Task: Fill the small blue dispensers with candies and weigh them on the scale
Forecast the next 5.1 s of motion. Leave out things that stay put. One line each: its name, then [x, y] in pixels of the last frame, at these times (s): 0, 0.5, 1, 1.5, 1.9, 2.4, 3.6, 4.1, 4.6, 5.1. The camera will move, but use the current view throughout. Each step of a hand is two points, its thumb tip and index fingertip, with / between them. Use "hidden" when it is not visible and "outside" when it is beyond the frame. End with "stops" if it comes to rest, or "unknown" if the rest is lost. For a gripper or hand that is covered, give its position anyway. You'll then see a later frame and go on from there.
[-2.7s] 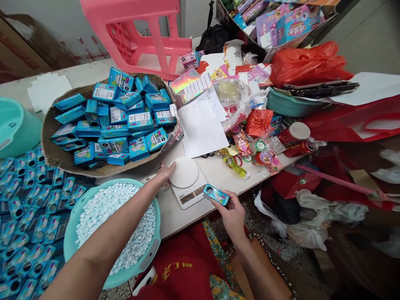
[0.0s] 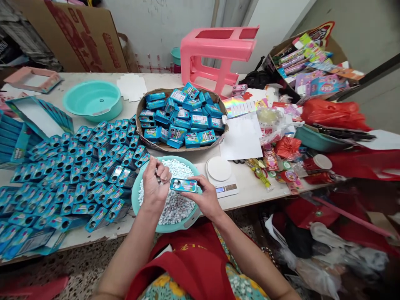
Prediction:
small blue candy dispenser: [184, 186] [223, 174] [224, 169] stops
small blue candy dispenser: [177, 135] [177, 135] [175, 136] [200, 163] [206, 198] [207, 221] [178, 188] [182, 184] stops
left hand: [155, 155]/[159, 166] [177, 177]/[177, 179] [206, 135]/[194, 132] [214, 161]/[206, 148] [204, 198]/[205, 185] [167, 179]/[162, 170] [160, 164]/[161, 172] [167, 157]/[168, 162] [168, 158]/[169, 162] [159, 157]/[163, 160]
right hand: [183, 194]/[188, 181] [228, 174]/[232, 168] [238, 173]/[244, 162] [243, 172]/[241, 162] [231, 184]/[210, 175] [204, 224]/[207, 212] [169, 193]/[173, 183] [173, 188]/[179, 177] stops

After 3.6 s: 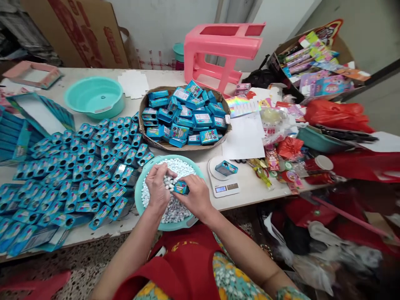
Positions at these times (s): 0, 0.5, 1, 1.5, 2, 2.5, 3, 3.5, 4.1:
small blue candy dispenser: [182, 187] [187, 183] [185, 182] [185, 182] [200, 186] [200, 185] [188, 187] stops
left hand: [168, 165]/[169, 172] [175, 157]/[175, 162] [176, 159]/[176, 163] [167, 158]/[171, 160] [187, 176]/[182, 169] [174, 169]/[173, 172] [171, 162]/[173, 172] [173, 159]/[174, 167] [173, 159]/[179, 169]
right hand: [175, 192]/[179, 183] [180, 188]/[185, 177] [179, 187]/[184, 177] [181, 188]/[185, 177] [198, 189]/[202, 180] [197, 189]/[201, 181] [183, 190]/[186, 182] stops

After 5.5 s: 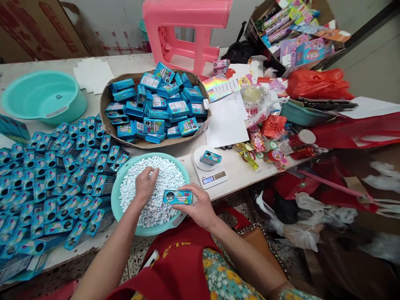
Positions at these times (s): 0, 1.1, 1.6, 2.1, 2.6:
small blue candy dispenser: [211, 158] [211, 158] [211, 158] [178, 150] [110, 245]
small blue candy dispenser: [177, 197] [163, 194] [233, 181] [218, 159] [207, 166]
left hand: [157, 169]/[155, 175] [111, 167]/[123, 178] [189, 161]/[187, 153] [183, 153]/[175, 145] [102, 259]/[96, 252]
right hand: [172, 207]/[178, 192] [157, 203]/[162, 185] [226, 188]/[227, 178] [217, 161]/[221, 153] [194, 187]/[199, 173]

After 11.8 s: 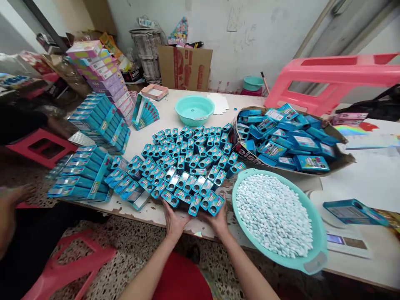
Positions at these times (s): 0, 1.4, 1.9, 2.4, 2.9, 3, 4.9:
cluster of upright blue dispensers: [178, 169] [173, 154] [182, 156] [178, 152] [174, 150] [177, 149] [191, 128]
left hand: [191, 213]/[162, 200] [175, 148]/[176, 144] [203, 123]/[201, 121] [193, 123]/[192, 121] [181, 119]/[180, 119] [182, 118]/[180, 119] unknown
right hand: [201, 210]/[222, 193] [221, 174]/[224, 175] unknown

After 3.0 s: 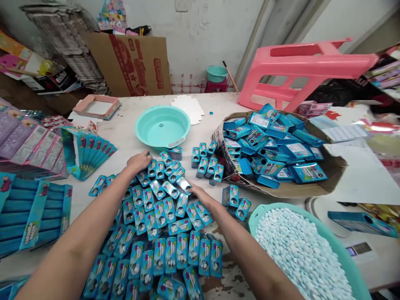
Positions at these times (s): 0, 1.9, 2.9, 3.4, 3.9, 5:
cluster of upright blue dispensers: [159, 229] [177, 187] [162, 216] [172, 226] [169, 249] [282, 242]
right hand: [189, 189]/[185, 181] [176, 160]/[186, 143] [225, 202]/[228, 190] [218, 218]/[220, 200] [223, 250]/[226, 230] outside

